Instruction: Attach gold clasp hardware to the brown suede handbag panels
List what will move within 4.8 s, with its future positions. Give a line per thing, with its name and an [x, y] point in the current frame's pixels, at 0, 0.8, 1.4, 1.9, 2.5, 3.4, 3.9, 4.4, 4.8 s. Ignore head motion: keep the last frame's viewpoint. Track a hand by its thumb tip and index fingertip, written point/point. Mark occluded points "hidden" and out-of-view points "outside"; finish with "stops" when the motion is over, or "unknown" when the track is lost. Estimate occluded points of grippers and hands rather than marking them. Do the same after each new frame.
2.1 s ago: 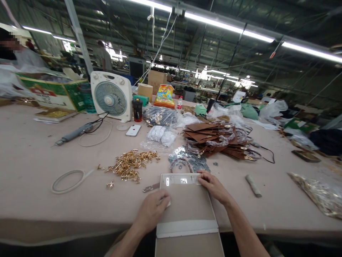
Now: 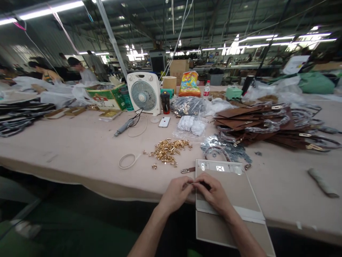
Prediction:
brown suede handbag panel with beige backing: [227, 209] [227, 209] [227, 209] [227, 209] [227, 209] [219, 202] stops
left hand: [193, 187]/[197, 184] [191, 185]/[191, 192] [192, 183]/[191, 192] [191, 184]/[191, 192] [192, 181]/[192, 189] [192, 181]/[193, 189] [191, 179]/[193, 187] [191, 179]/[193, 186] [191, 177]/[194, 181]
right hand: [196, 183]/[194, 185] [193, 184]/[190, 183] [193, 183]/[192, 184] [192, 184]/[191, 185] [218, 174]/[216, 175] [219, 164]/[217, 167] [218, 165]/[218, 166] [217, 164]/[216, 166] [218, 163]/[216, 161]

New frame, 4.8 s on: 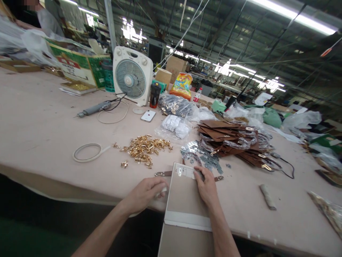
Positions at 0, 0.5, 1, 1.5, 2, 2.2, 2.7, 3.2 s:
brown suede handbag panel with beige backing: [188, 214] [193, 214] [198, 217] stops
long cream tape strip: [164, 191] [166, 191] [125, 235] [125, 236] [130, 253] [138, 237] [116, 217] [114, 219]
left hand: [167, 185]/[169, 190] [167, 188]/[170, 175] [159, 199]/[168, 173] [164, 192]/[169, 183] [166, 188]/[168, 193] [166, 181]/[168, 186] [169, 190]/[172, 192] [168, 190]/[171, 192]
right hand: [196, 172]/[195, 169] [201, 171]/[201, 166] [163, 195]/[159, 185] [168, 190]/[164, 188] [171, 189]/[168, 191] [179, 189]/[176, 189] [184, 171]/[182, 173] [181, 171]/[180, 173]

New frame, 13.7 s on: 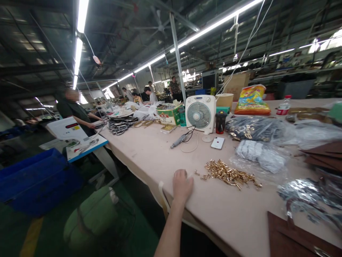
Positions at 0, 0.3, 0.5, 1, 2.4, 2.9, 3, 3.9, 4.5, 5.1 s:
thin roll of tape: [182, 178] [191, 185] [195, 189] [195, 189] [194, 188] [191, 186] [187, 183] [178, 173] stops
small gold clasp: hidden hidden hidden hidden hidden hidden hidden hidden [209, 175] [262, 196]
left hand: [190, 176]/[188, 169] [199, 190]/[201, 186] [202, 200]/[206, 192] [199, 202]/[204, 191] [205, 194]/[210, 196] [202, 190]/[206, 192] [197, 185]/[200, 187] [181, 172]/[182, 164] [208, 181]/[209, 174] [261, 199]/[256, 191]

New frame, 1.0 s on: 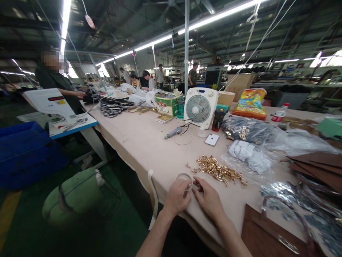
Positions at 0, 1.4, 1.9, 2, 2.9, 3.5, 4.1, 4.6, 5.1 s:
thin roll of tape: [184, 181] [183, 180] [181, 177] [177, 174] [169, 164] stops
small gold clasp: hidden hidden hidden hidden hidden [200, 169] [249, 194] [267, 213] [267, 215]
left hand: [187, 194]/[193, 184] [194, 187]/[198, 190] [192, 183]/[195, 185] [187, 177]/[190, 179] [173, 163]/[175, 156] [198, 175]/[201, 169] [248, 197]/[243, 190] [264, 209]/[261, 206] [265, 210]/[266, 209]
right hand: [196, 190]/[193, 177] [197, 189]/[194, 189] [197, 191]/[193, 193] [201, 187]/[199, 188] [250, 203]/[249, 201] [255, 218]/[253, 215] [275, 216]/[270, 208] [285, 220]/[278, 211] [277, 221]/[272, 220]

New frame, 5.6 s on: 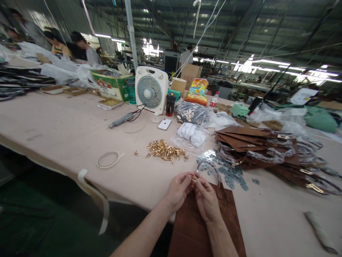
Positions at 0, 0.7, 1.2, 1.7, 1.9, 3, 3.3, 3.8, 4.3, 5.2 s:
left hand: [192, 177]/[194, 175] [191, 176]/[195, 176] [191, 176]/[194, 182] [192, 179]/[194, 178] [193, 180]/[193, 179] [199, 186]/[199, 179] [193, 180]/[193, 176] [194, 182]/[197, 175] [188, 182]/[193, 173] [195, 185]/[197, 179]
right hand: [198, 182]/[196, 182] [197, 180]/[197, 174] [194, 183]/[191, 177] [196, 181]/[193, 175] [196, 180]/[192, 174] [201, 179]/[195, 177] [198, 182]/[196, 176] [196, 184]/[192, 175] [193, 184]/[189, 179] [198, 184]/[196, 182]

